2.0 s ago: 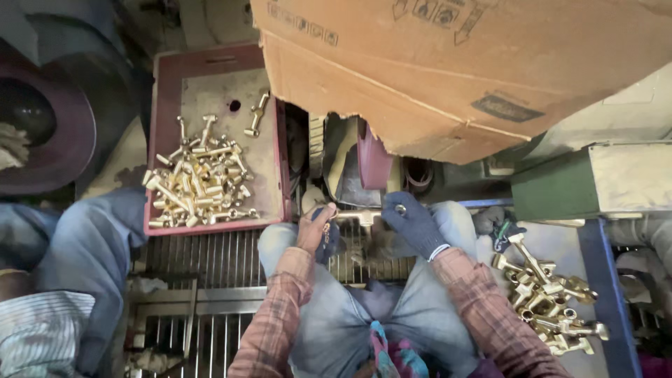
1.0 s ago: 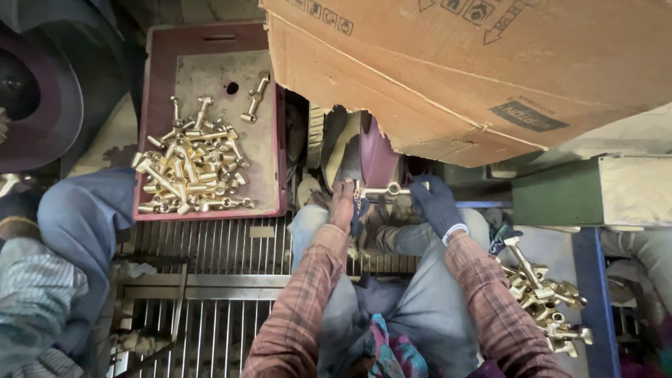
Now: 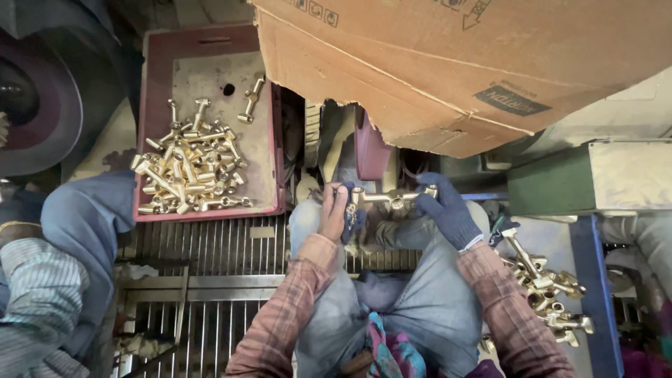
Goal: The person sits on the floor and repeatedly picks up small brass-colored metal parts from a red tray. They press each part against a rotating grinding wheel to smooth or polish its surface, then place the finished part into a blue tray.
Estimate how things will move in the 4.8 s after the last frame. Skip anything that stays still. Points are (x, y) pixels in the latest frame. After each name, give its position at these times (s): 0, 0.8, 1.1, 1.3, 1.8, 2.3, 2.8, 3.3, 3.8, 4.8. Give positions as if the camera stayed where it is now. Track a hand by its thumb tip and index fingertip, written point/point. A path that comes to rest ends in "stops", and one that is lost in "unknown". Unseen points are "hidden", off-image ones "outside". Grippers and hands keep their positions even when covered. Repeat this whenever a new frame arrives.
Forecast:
brass T-shaped fitting: (394, 196) (386, 191) (386, 206) (381, 211) (352, 188) (349, 187) (348, 191) (351, 194) (350, 193) (356, 192)
dark blue cloth pad: (353, 217) (351, 207) (344, 225) (335, 220) (312, 196) (314, 197) (313, 207) (311, 200) (316, 209) (315, 196)
left hand: (342, 192)/(346, 194) (343, 177)/(354, 188) (349, 202)/(349, 198) (345, 214)/(337, 200) (325, 182)/(318, 176) (318, 170)/(321, 176) (316, 175)/(319, 182) (323, 184)/(321, 178) (321, 176)/(325, 182) (324, 175)/(326, 174)
right hand: (421, 201)/(421, 184) (406, 175)/(410, 187) (421, 201)/(413, 200) (423, 220)/(417, 202) (391, 187)/(386, 175) (390, 176)/(382, 179) (389, 185)/(382, 193) (392, 191)/(385, 178) (388, 181)/(383, 191) (390, 186)/(386, 174)

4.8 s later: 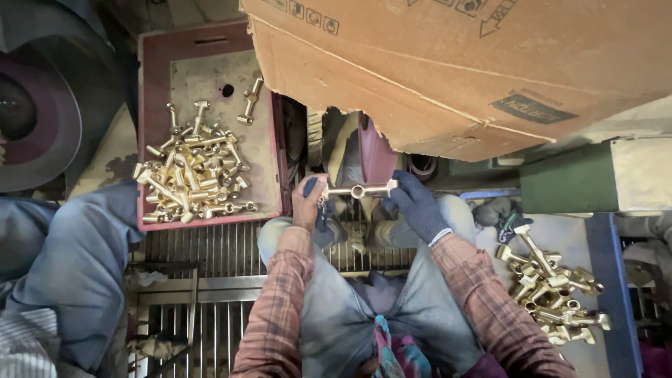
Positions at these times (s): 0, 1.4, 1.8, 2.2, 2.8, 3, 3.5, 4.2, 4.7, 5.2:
brass T-shaped fitting: (358, 191) (228, 124) stops
brass T-shaped fitting: hidden hidden hidden hidden (492, 280) (424, 251) (404, 208) (395, 187) stops
dark blue cloth pad: (316, 202) (304, 259) (303, 254) (305, 258) (391, 260) (381, 267) (358, 218) (362, 208) stops
left hand: (323, 180)/(326, 178) (313, 264)/(296, 244) (319, 249)/(301, 247) (320, 250)/(302, 251) (386, 230)/(395, 228) (370, 227)/(389, 231) (351, 192)/(356, 191) (351, 177)/(357, 180) (353, 178)/(359, 180) (357, 182)/(364, 183)
right hand: (392, 190)/(387, 178) (538, 269)/(533, 269) (508, 323)/(504, 312) (534, 303)/(529, 291) (536, 299)/(548, 280) (455, 263)/(459, 242) (430, 214)/(434, 198) (418, 187)/(422, 175) (418, 180)/(418, 183) (416, 174)/(417, 187)

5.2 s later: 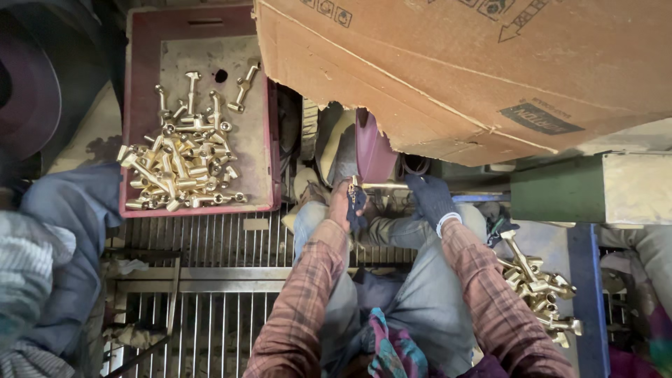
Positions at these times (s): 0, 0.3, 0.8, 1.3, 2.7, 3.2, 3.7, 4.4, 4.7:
brass T-shaped fitting: (385, 186) (389, 185) (397, 203) (391, 188) (359, 188) (353, 186) (355, 184) (351, 180) (353, 191)
dark blue cloth pad: (356, 207) (360, 207) (352, 219) (353, 205) (309, 194) (311, 199) (314, 197) (308, 198) (306, 208)
left hand: (349, 179)/(357, 181) (352, 181)/(362, 187) (344, 194)/(349, 195) (346, 174)/(349, 173) (320, 179)/(319, 176) (311, 171)/(318, 174) (312, 176)/(315, 171) (311, 172)/(313, 180) (311, 181)/(314, 184)
right hand: (410, 176)/(409, 189) (415, 173)/(412, 187) (424, 213)/(429, 195) (413, 189)/(418, 180) (394, 193)/(397, 171) (388, 188)/(384, 177) (392, 180)/(385, 178) (396, 172)/(388, 183) (399, 191)/(392, 188)

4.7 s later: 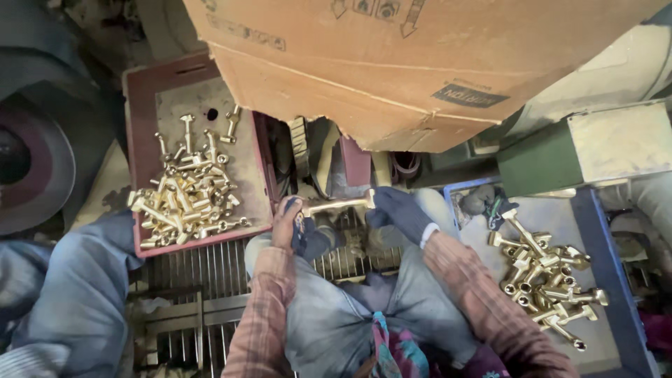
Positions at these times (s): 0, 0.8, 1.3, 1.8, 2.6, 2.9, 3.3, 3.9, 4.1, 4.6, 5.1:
brass T-shaped fitting: (338, 204) (336, 194) (338, 192) (381, 292) (378, 220) (373, 194) (373, 190) (370, 190) (370, 188) (376, 190) (380, 191)
dark blue cloth pad: (298, 228) (299, 213) (305, 221) (295, 275) (332, 230) (336, 214) (346, 210) (347, 216) (349, 214) (353, 219) (341, 211)
left hand: (298, 201)/(303, 203) (300, 188)/(304, 185) (301, 189)/(309, 192) (311, 274)/(289, 257) (329, 207)/(335, 204) (326, 187)/(330, 190) (330, 183)/(337, 189) (332, 183)/(338, 190) (336, 188)/(341, 191) (343, 190)/(354, 197) (328, 186)/(332, 189)
right hand: (379, 196)/(373, 195) (370, 186)/(364, 180) (368, 177)/(369, 189) (369, 270)/(347, 267) (403, 227)/(402, 204) (397, 193)/(397, 174) (393, 185)/(396, 174) (390, 176)/(394, 188) (389, 174)/(392, 186) (394, 173)/(398, 184) (401, 192)/(406, 174)

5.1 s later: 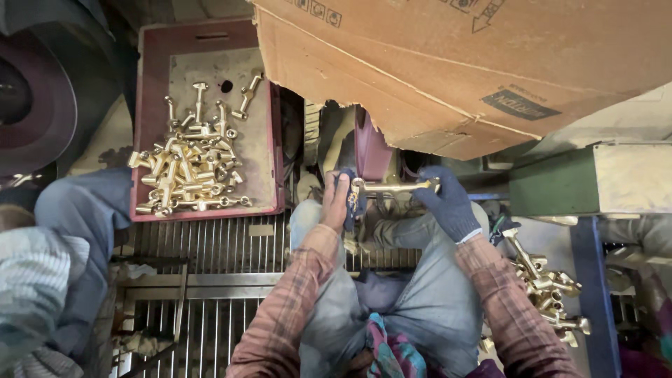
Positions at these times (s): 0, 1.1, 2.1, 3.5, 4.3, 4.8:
brass T-shaped fitting: (396, 187) (386, 199) (352, 185) (354, 193) (352, 180) (387, 209)
dark blue cloth pad: (353, 202) (340, 217) (310, 194) (309, 199) (313, 200) (339, 223)
left hand: (343, 174)/(347, 178) (344, 200)/(343, 191) (314, 173)/(317, 176) (315, 187)/(313, 181) (321, 174)/(322, 175) (335, 192)/(342, 194)
right hand: (419, 191)/(426, 174) (425, 194)/(415, 189) (385, 186)/(380, 174) (398, 194)/(391, 185) (385, 166)/(382, 185) (415, 211)/(416, 204)

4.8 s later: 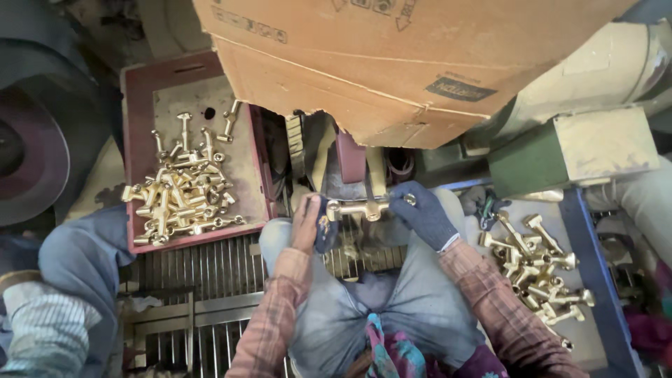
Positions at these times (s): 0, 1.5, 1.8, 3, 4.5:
brass T-shaped fitting: (369, 208) (371, 181) (372, 182) (368, 179) (331, 188)
dark blue cloth pad: (324, 228) (346, 209) (349, 213) (342, 208) (293, 201)
left hand: (316, 198)/(324, 199) (333, 178)/(344, 185) (333, 181)/(348, 190) (328, 179)/(340, 185) (303, 183)/(302, 184)
right hand: (395, 206)/(396, 199) (386, 165)/(390, 176) (389, 167)/(394, 179) (384, 168)/(382, 173) (364, 179)/(359, 176)

